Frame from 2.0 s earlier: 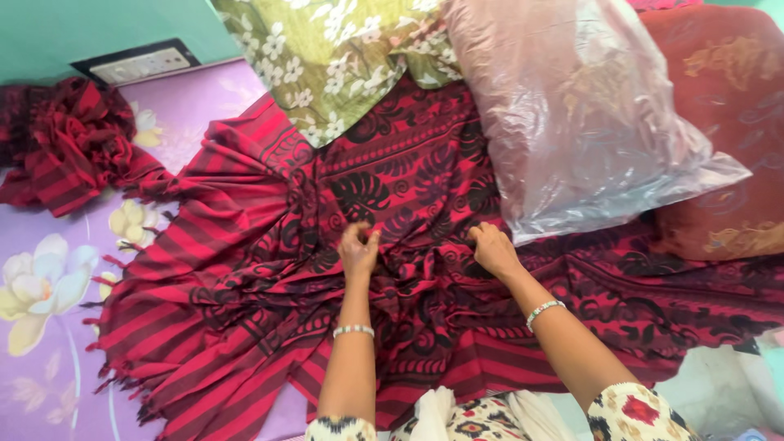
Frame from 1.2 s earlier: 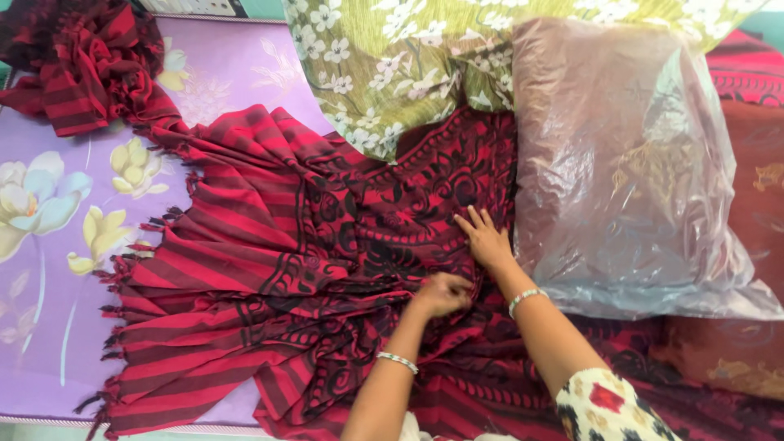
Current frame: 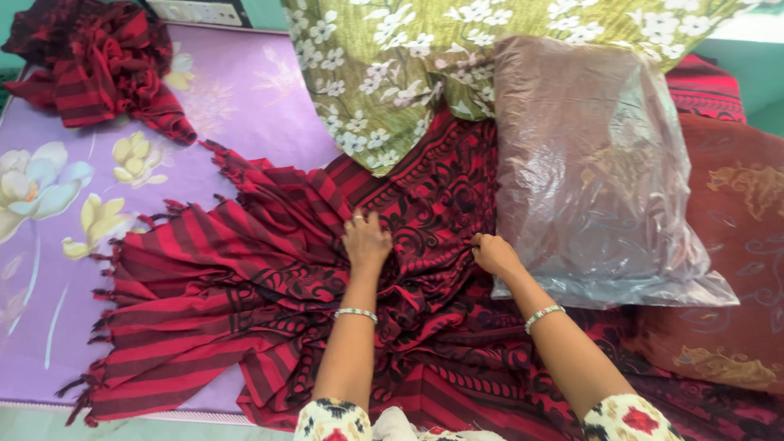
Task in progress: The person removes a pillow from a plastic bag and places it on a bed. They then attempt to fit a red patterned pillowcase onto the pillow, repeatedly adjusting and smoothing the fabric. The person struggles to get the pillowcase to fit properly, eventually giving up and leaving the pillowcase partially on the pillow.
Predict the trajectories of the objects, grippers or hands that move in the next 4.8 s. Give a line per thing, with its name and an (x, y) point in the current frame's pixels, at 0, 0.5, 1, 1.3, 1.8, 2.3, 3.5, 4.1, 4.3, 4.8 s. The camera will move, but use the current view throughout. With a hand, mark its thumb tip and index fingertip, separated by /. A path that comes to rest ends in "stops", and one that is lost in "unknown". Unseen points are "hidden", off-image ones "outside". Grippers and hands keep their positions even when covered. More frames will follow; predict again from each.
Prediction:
red and black patterned bedsheet: (410, 294) (410, 287) (410, 274) stops
pillow in clear plastic bag: (594, 172) (594, 172) (601, 173) (601, 165) (586, 178) (549, 171) (257, 123) (239, 112) stops
left hand: (387, 235)/(373, 212) (388, 224)/(379, 224) (534, 224)/(503, 220) (539, 218)/(502, 220) (515, 216)/(497, 216) (486, 179)/(473, 171) (168, 207)/(152, 206) (251, 268)/(218, 257) (265, 252)/(227, 249) (393, 279)/(378, 247)
right hand: (474, 249)/(474, 243) (564, 219)/(564, 216) (656, 245)/(688, 237) (638, 241)/(691, 235) (619, 254)/(627, 255) (593, 237)/(605, 233) (224, 173)/(255, 150) (273, 226)/(280, 196) (356, 221)/(361, 195) (458, 259)/(475, 236)

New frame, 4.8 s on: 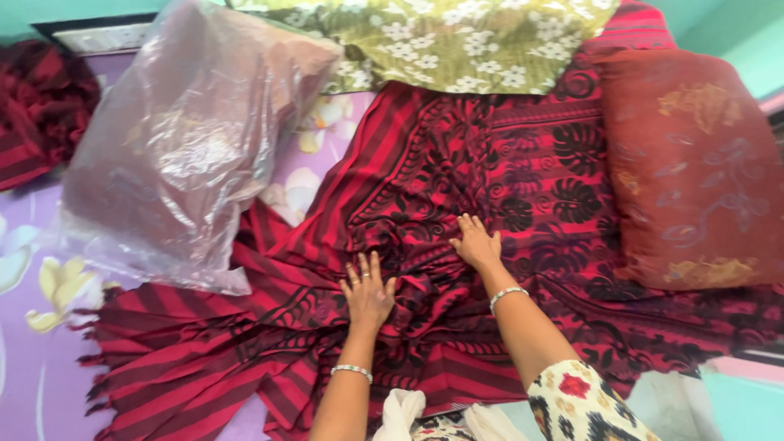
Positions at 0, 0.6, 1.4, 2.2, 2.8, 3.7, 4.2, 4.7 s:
rust-red embroidered pillow: (696, 169) (696, 169) (733, 146) (705, 137) (604, 166) (539, 162) (371, 142) (135, 208)
left hand: (394, 278)/(372, 251) (404, 240)/(389, 232) (669, 222)/(623, 206) (641, 174)/(633, 180) (537, 192)/(525, 195) (472, 198)/(435, 202) (298, 238)/(286, 234) (145, 339)/(151, 337)
right hand: (451, 242)/(461, 215) (572, 212)/(569, 210) (725, 209)/outside (761, 200)/(770, 191) (690, 207)/(659, 216) (623, 177)/(622, 168) (412, 154)/(435, 174) (144, 218)/(158, 212)

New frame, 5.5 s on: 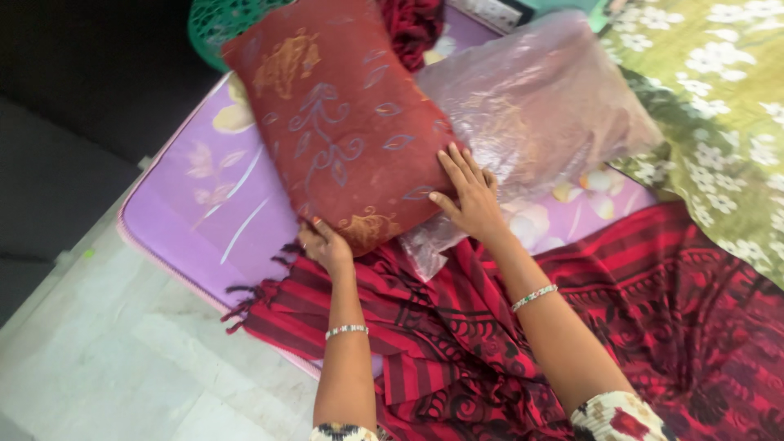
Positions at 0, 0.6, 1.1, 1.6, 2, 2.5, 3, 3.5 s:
red and black patterned bedsheet: (570, 337) (570, 337) (570, 337) (559, 335) (566, 329) (566, 332) (577, 331) (572, 314)
rust-red embroidered pillow: (341, 129) (317, 94) (317, 94) (317, 94) (317, 94) (317, 94) hidden hidden
left hand: (317, 216)/(304, 218) (544, 295)/(549, 285) (559, 392)/(595, 338) (555, 390)/(591, 332) (560, 389)/(600, 332) (566, 388)/(608, 331) (601, 385)/(605, 325) outside/(740, 387)
right hand: (436, 198)/(449, 156) (638, 366)/(668, 358) (653, 388)/(676, 383) (690, 398)/(696, 400) (676, 419)/(674, 416) (639, 440)/(640, 438) outside outside

